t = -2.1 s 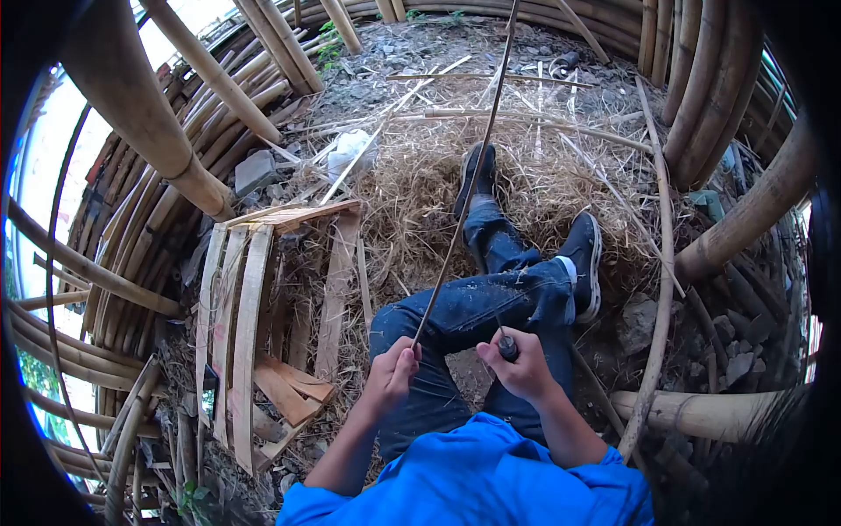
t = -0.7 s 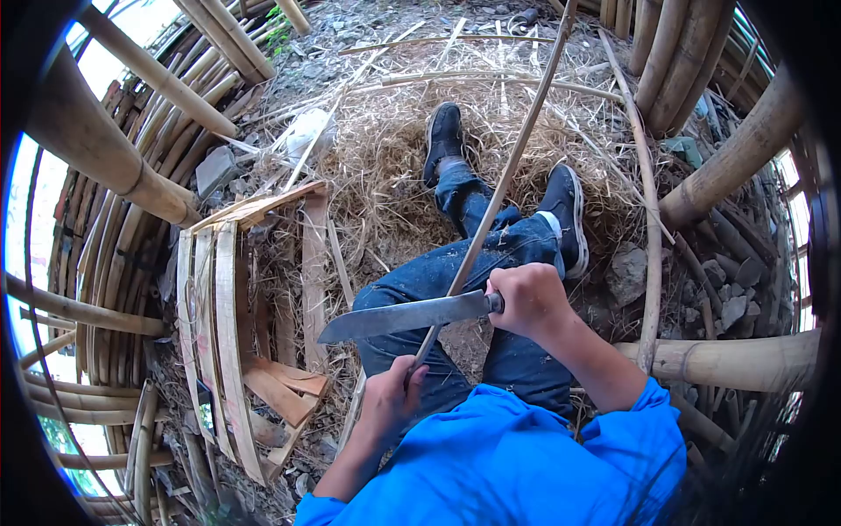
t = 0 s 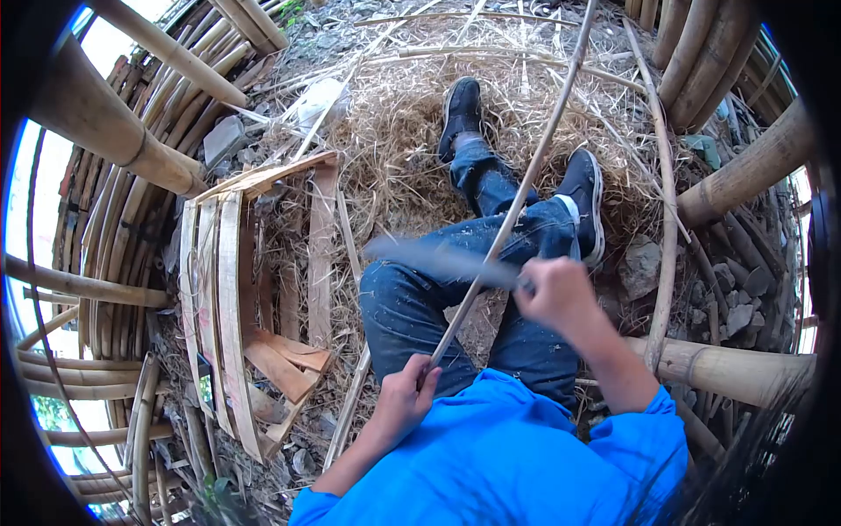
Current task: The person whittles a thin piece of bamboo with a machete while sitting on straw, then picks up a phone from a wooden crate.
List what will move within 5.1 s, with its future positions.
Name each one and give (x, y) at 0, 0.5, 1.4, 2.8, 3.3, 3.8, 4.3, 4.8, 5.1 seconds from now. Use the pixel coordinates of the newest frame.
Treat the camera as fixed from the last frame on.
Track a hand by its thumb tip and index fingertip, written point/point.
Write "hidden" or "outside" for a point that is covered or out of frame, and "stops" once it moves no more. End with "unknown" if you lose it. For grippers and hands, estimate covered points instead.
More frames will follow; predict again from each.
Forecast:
machete with dark handle: (449, 263) (436, 305) (414, 340) (431, 315) (559, 198) (530, 220) (472, 238) (524, 176) (487, 235)
thin bamboo strip: (522, 197) (503, 209) (478, 236) (467, 268) (467, 221) (490, 180) (497, 197) (526, 217) (514, 210)
left hand: (439, 368)/(430, 365) (439, 353)/(433, 350) (461, 373)/(448, 373) (438, 360)/(442, 394) (414, 368)/(414, 399) (416, 364)/(413, 392) (413, 397)/(410, 410) (412, 430)/(404, 433) (412, 432)/(405, 433)
right hand: (520, 284)/(525, 275) (509, 303)/(520, 293) (478, 355)/(485, 348) (502, 311)/(507, 302) (572, 254)/(579, 262) (517, 278)/(524, 293) (535, 267)/(541, 268) (584, 221)/(586, 222) (562, 256)/(568, 251)

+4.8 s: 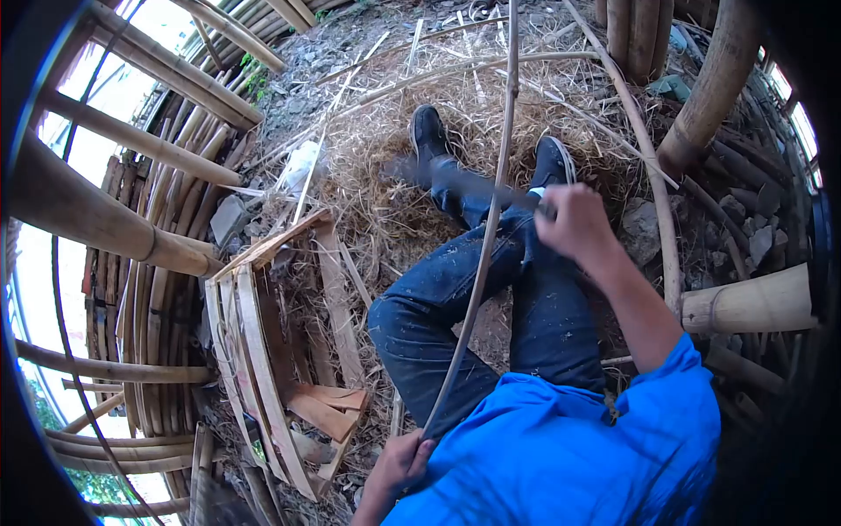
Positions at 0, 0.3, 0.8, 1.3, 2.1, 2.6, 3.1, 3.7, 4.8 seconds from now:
machete with dark handle: (473, 185) (452, 249) (468, 222) (504, 182) (503, 316) (461, 236) (438, 290) (510, 223) (466, 307)
thin bamboo strip: (493, 221) (481, 218) (506, 219) (508, 227) (475, 206) (481, 215) (484, 216) (504, 236) (511, 242)
left hand: (432, 440)/(427, 445) (433, 442)/(429, 444) (433, 426)/(422, 435) (426, 422)/(422, 428) (455, 354)/(470, 366) (465, 359)/(471, 368) (457, 322)/(469, 335) (475, 349)/(480, 369) (480, 336)/(481, 361)
right hand: (542, 208)/(546, 207) (528, 247)/(533, 240) (534, 231)/(539, 225) (492, 260)/(487, 256) (478, 319)/(480, 318) (458, 319)/(463, 304) (481, 328)/(481, 318) (557, 251)/(569, 253) (527, 260)/(543, 274)

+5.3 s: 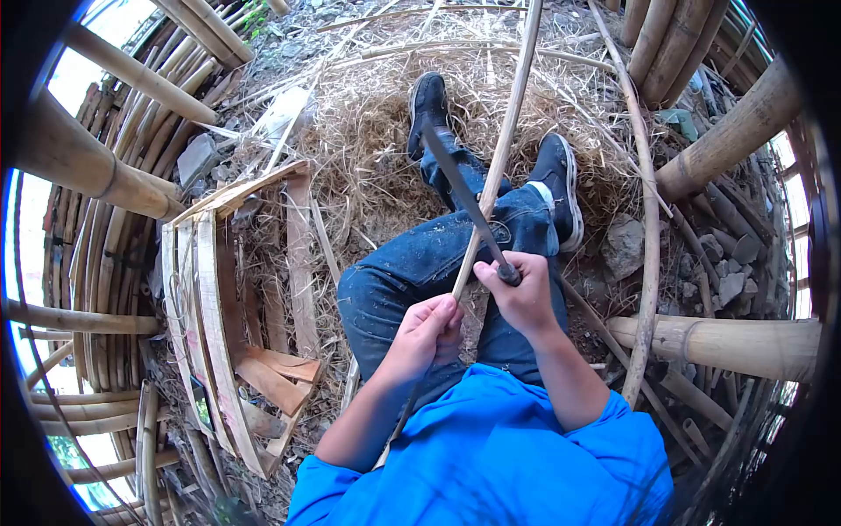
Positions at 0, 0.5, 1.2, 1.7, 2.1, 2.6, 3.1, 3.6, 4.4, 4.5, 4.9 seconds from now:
machete with dark handle: (468, 203) (543, 174) (512, 187) (650, 219) (527, 266) (450, 266) (446, 282) (493, 246) (539, 240) (464, 276) (423, 299)
thin bamboo strip: (482, 217) (463, 214) (471, 226) (433, 220) (467, 211) (514, 230) (519, 243) (504, 266) (497, 259) (501, 251) (466, 241)
left hand: (448, 292)/(449, 322) (439, 300)/(440, 328) (447, 303)/(452, 329) (415, 298)/(422, 324) (446, 310)/(450, 333) (455, 337)/(450, 346) (448, 350)/(439, 357) (438, 357)/(429, 364) (440, 347)/(430, 355) (451, 343)/(441, 351) (449, 341)/(444, 362)
right hand: (481, 260)/(498, 282) (478, 264)/(485, 243) (475, 274)/(481, 284) (614, 219)/(610, 246) (512, 296)/(532, 304) (533, 265)/(546, 267) (521, 294)/(529, 291) (554, 277)/(563, 279) (568, 265)/(575, 265) (523, 300)/(531, 295) (486, 324)/(492, 311)

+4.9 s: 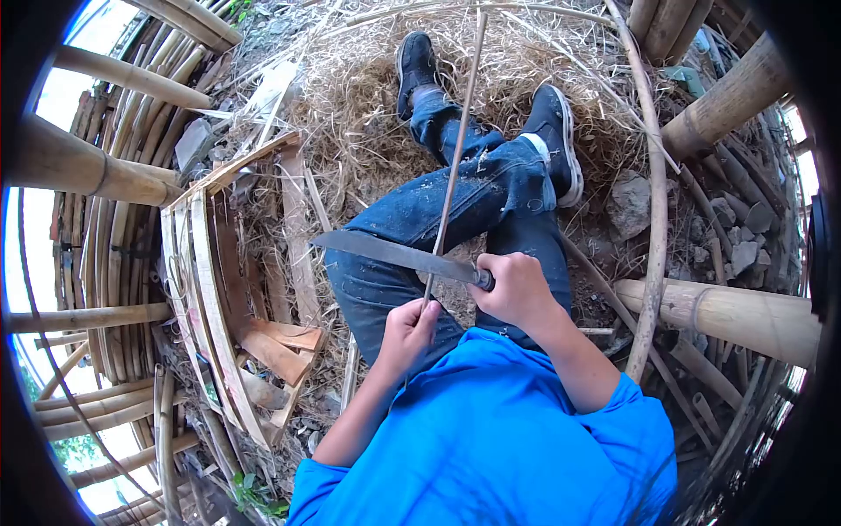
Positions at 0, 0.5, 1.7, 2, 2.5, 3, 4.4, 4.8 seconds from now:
machete with dark handle: (405, 258) (458, 227) (415, 272) (398, 307) (456, 226) (454, 225) (500, 218) (473, 248)
thin bamboo strip: (449, 195) (465, 213) (465, 236) (460, 233) (456, 239) (454, 239) (504, 210) (505, 226)
left hand: (435, 301)/(431, 325) (437, 267)/(437, 305) (431, 324)/(440, 329) (447, 354)/(428, 343) (443, 352)/(421, 342) (447, 346)/(427, 341) (467, 281)/(464, 304) (462, 293)/(456, 304)
right hand: (473, 283)/(479, 269) (507, 265)/(518, 266) (460, 307)/(473, 306) (466, 311)/(469, 305) (512, 249)/(520, 249) (504, 254)/(512, 253) (511, 257)/(531, 266) (534, 257)/(543, 260)

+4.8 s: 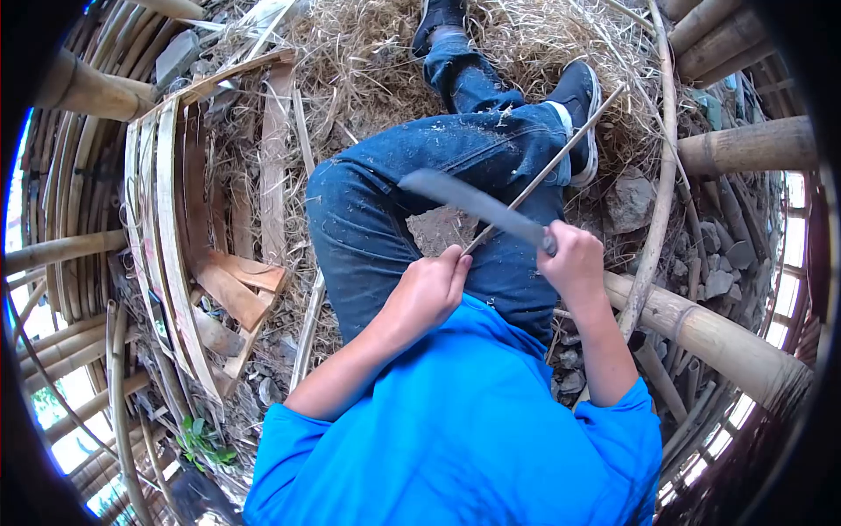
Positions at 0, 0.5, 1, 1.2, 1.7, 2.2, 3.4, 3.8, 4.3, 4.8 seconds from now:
machete with dark handle: (481, 206) (476, 209) (627, 153) (503, 184) (556, 154) (563, 130) (545, 126) (617, 147) (439, 245) (442, 251)
thin bamboo strip: (528, 192) (533, 205) (513, 226) (524, 206) (513, 212) (511, 223) (493, 173) (493, 150) (533, 176) (524, 186)
left hand: (467, 256)/(455, 267) (460, 274)/(446, 277) (435, 303)/(420, 310) (452, 284)/(439, 289) (440, 295)/(427, 301) (428, 306)/(416, 313) (417, 282)/(405, 293) (444, 272)/(440, 295) (471, 275)/(464, 299) (472, 282)/(470, 287)
right hand: (546, 231)/(554, 237) (544, 237)/(554, 239) (642, 200)/(645, 206) (555, 236)/(561, 239) (595, 206)/(597, 210) (598, 184)/(602, 189) (590, 191)/(594, 199) (576, 197)/(580, 226) (531, 253)/(540, 250) (534, 251)/(539, 241)

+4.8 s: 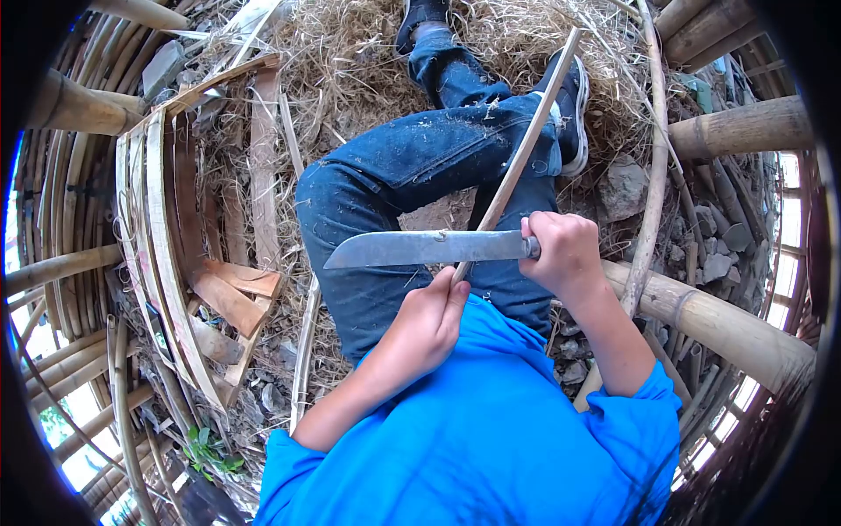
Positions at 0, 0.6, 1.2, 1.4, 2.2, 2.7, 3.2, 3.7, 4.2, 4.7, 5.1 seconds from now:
machete with dark handle: (434, 247) (448, 216) (471, 164) (568, 91) (596, 153) (415, 199) (501, 103) (423, 204) (574, 86) (480, 160) (587, 83)
thin bamboo strip: (513, 178) (515, 179) (486, 185) (517, 203) (423, 99) (481, 125) (514, 158) (497, 164) (507, 196) (497, 182) (530, 206)
left hand: (464, 277)/(463, 283) (461, 280)/(456, 292) (452, 280)/(444, 289) (463, 306)/(454, 312) (396, 233)/(398, 265) (419, 245)/(410, 293) (442, 273)/(430, 311) (456, 286)/(446, 292) (460, 306)/(453, 305) (454, 287)/(443, 287) (473, 308)/(462, 302)
right hand: (526, 243)/(531, 232) (536, 224)/(541, 222) (548, 176)/(554, 172) (610, 132)/(619, 134) (580, 161)/(586, 167) (512, 199)/(520, 195) (563, 156)/(567, 150) (523, 223)/(533, 219) (609, 140)/(612, 146) (555, 184)/(561, 182) (625, 132)/(627, 137)

